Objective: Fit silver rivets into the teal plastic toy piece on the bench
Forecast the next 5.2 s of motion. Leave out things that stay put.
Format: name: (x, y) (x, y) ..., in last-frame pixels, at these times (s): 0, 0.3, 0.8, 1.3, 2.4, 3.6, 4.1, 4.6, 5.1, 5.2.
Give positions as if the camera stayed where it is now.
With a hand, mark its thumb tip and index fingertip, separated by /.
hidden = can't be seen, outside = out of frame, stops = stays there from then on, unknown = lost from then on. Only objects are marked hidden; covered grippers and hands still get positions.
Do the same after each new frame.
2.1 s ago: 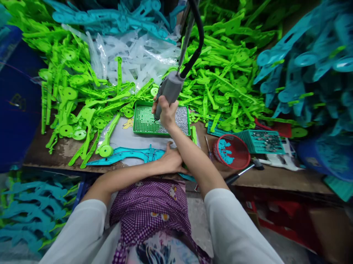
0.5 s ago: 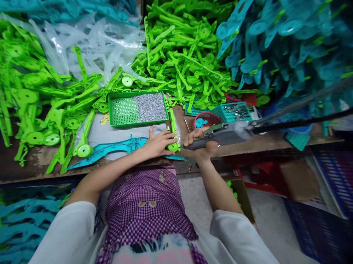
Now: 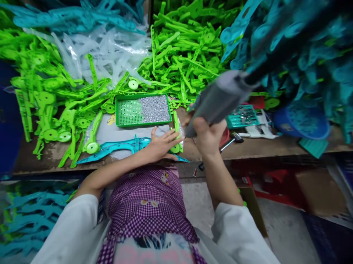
grey electric screwdriver: (216, 101) (193, 93) (166, 91) (161, 88) (143, 92) (20, 45) stops
teal bow-shaped plastic toy piece: (136, 144) (135, 146) (136, 147) (130, 150) (130, 150) (130, 150) (134, 150) stops
left hand: (177, 156)/(182, 141) (125, 179)/(130, 174) (139, 141)/(135, 136) (89, 149)/(90, 144) (99, 148)/(93, 138) (118, 173)/(121, 169) (145, 144)/(147, 138) (141, 144)/(142, 144) (140, 152)/(140, 152) (142, 154)/(145, 153)
right hand: (195, 122)/(193, 117) (172, 118)/(179, 106) (148, 124)/(156, 113) (144, 125)/(150, 112) (130, 127)/(135, 112) (147, 163)/(149, 163) (148, 168)/(143, 167) (151, 144)/(151, 143) (138, 137)/(136, 138) (133, 139)/(131, 141)

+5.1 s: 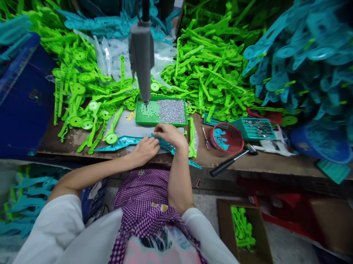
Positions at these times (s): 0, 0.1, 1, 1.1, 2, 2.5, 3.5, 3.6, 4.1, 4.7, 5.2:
left hand: (156, 148)/(156, 148) (159, 150)/(161, 150) (159, 143)/(157, 144) (158, 144)/(156, 145) (157, 147)/(159, 146) (166, 140)/(158, 144) (154, 143)/(152, 140) (155, 143)/(152, 141) (157, 146)/(158, 142) (157, 146)/(160, 143) (157, 147)/(161, 145)
right hand: (156, 134)/(154, 134) (151, 135)/(149, 136) (161, 143)/(161, 141) (162, 141)/(162, 140) (159, 141)/(157, 139) (162, 139)/(157, 137) (160, 144)/(157, 144) (160, 143)/(158, 143) (160, 138)/(160, 140) stops

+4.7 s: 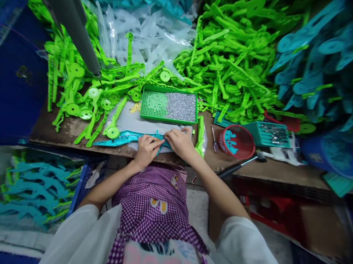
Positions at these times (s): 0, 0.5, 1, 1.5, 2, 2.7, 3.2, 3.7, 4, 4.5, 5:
left hand: (161, 144)/(165, 141) (161, 145)/(165, 143) (162, 145)/(165, 139) (163, 140)/(167, 137) (165, 144)/(171, 144) (173, 147)/(171, 147) (174, 146)/(170, 146) (174, 143)/(170, 142) (174, 142)/(175, 139) (172, 145)/(175, 146) (172, 145)/(176, 144)
right hand: (166, 136)/(165, 138) (168, 137)/(165, 138) (165, 138)/(167, 141) (171, 137)/(169, 136) (187, 145)/(181, 138) (184, 157)/(183, 148) (185, 157)/(182, 149) (182, 150)/(182, 147) (180, 146)/(182, 147) stops

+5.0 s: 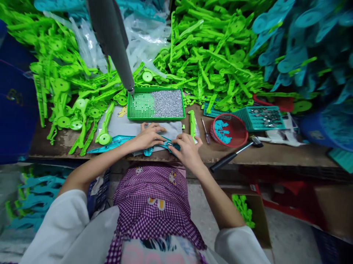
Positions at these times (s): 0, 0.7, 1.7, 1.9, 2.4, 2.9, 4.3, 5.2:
left hand: (163, 143)/(167, 142) (127, 156)/(131, 152) (152, 143)/(153, 142) (153, 144)/(154, 143) (151, 143)/(150, 141) (153, 143)/(153, 140) (153, 144)/(155, 143) (156, 140)/(157, 137)
right hand: (169, 144)/(171, 143) (156, 143)/(154, 140) (157, 137)/(157, 137) (156, 137)/(156, 138) (157, 138)/(156, 138) (157, 137)/(155, 136) (158, 139)/(155, 138) (170, 130)/(167, 129)

